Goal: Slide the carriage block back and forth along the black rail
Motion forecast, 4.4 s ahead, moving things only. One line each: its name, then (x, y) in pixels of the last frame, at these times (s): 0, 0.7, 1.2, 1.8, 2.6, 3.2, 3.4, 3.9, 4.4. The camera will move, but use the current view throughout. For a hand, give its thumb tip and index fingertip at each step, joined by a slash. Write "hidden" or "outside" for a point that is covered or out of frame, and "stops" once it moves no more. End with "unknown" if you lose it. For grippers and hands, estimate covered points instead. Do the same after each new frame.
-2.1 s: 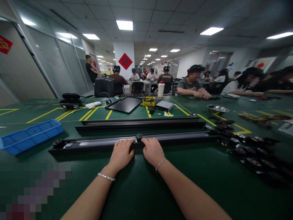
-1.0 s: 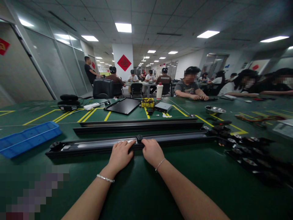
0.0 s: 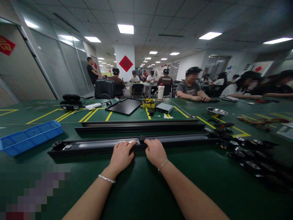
small black carriage block: (142, 139) (144, 139) (144, 139) (145, 139) (147, 139) stops
right hand: (149, 147)/(144, 143) (151, 147)/(146, 144) (151, 147)/(147, 144) (152, 146)/(147, 144) (154, 146)/(149, 143) (154, 146)/(150, 144) stops

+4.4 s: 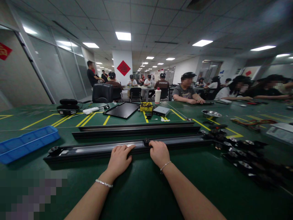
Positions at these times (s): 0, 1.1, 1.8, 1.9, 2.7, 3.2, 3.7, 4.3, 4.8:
small black carriage block: (146, 142) (151, 142) (151, 142) (150, 142) (152, 142) (152, 142) stops
right hand: (153, 148)/(149, 146) (157, 146)/(153, 146) (157, 146)/(153, 147) (157, 147)/(153, 146) (160, 150)/(154, 145) (161, 149)/(155, 145) stops

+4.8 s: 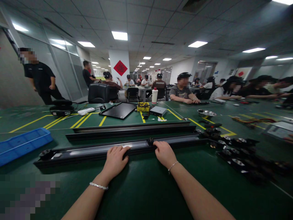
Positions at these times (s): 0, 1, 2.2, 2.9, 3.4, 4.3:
small black carriage block: (151, 142) (151, 142) (152, 141) (153, 141) (153, 141) (157, 141)
right hand: (158, 148)/(153, 146) (158, 149)/(153, 146) (160, 148)/(155, 145) (160, 148)/(156, 145) (161, 148)/(156, 145) (164, 146)/(159, 145)

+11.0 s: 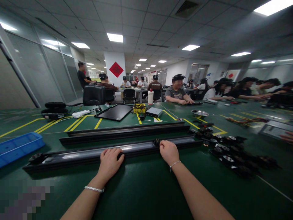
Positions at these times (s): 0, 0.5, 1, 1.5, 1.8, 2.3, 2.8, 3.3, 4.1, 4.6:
small black carriage block: (157, 143) (157, 143) (158, 143) (158, 142) (158, 142) (159, 142) (160, 142) (161, 142) stops
right hand: (163, 145)/(161, 148) (163, 145)/(161, 148) (164, 145)/(161, 148) (164, 144)/(161, 148) (164, 145)/(162, 147) (165, 145)/(163, 148) (167, 145)/(164, 147) (169, 148)/(164, 147) (169, 147)/(164, 146) (171, 147)/(166, 145)

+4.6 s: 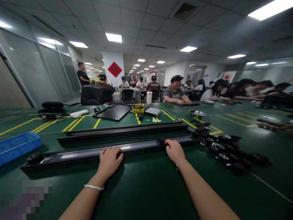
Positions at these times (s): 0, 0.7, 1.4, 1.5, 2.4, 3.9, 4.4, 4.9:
small black carriage block: (162, 141) (164, 141) (167, 141) (168, 141) (169, 141) (172, 140) stops
right hand: (169, 146)/(165, 145) (172, 145)/(167, 144) (174, 145)/(170, 144) (174, 145)/(170, 144) (175, 145)/(171, 144) (178, 144)/(174, 143) stops

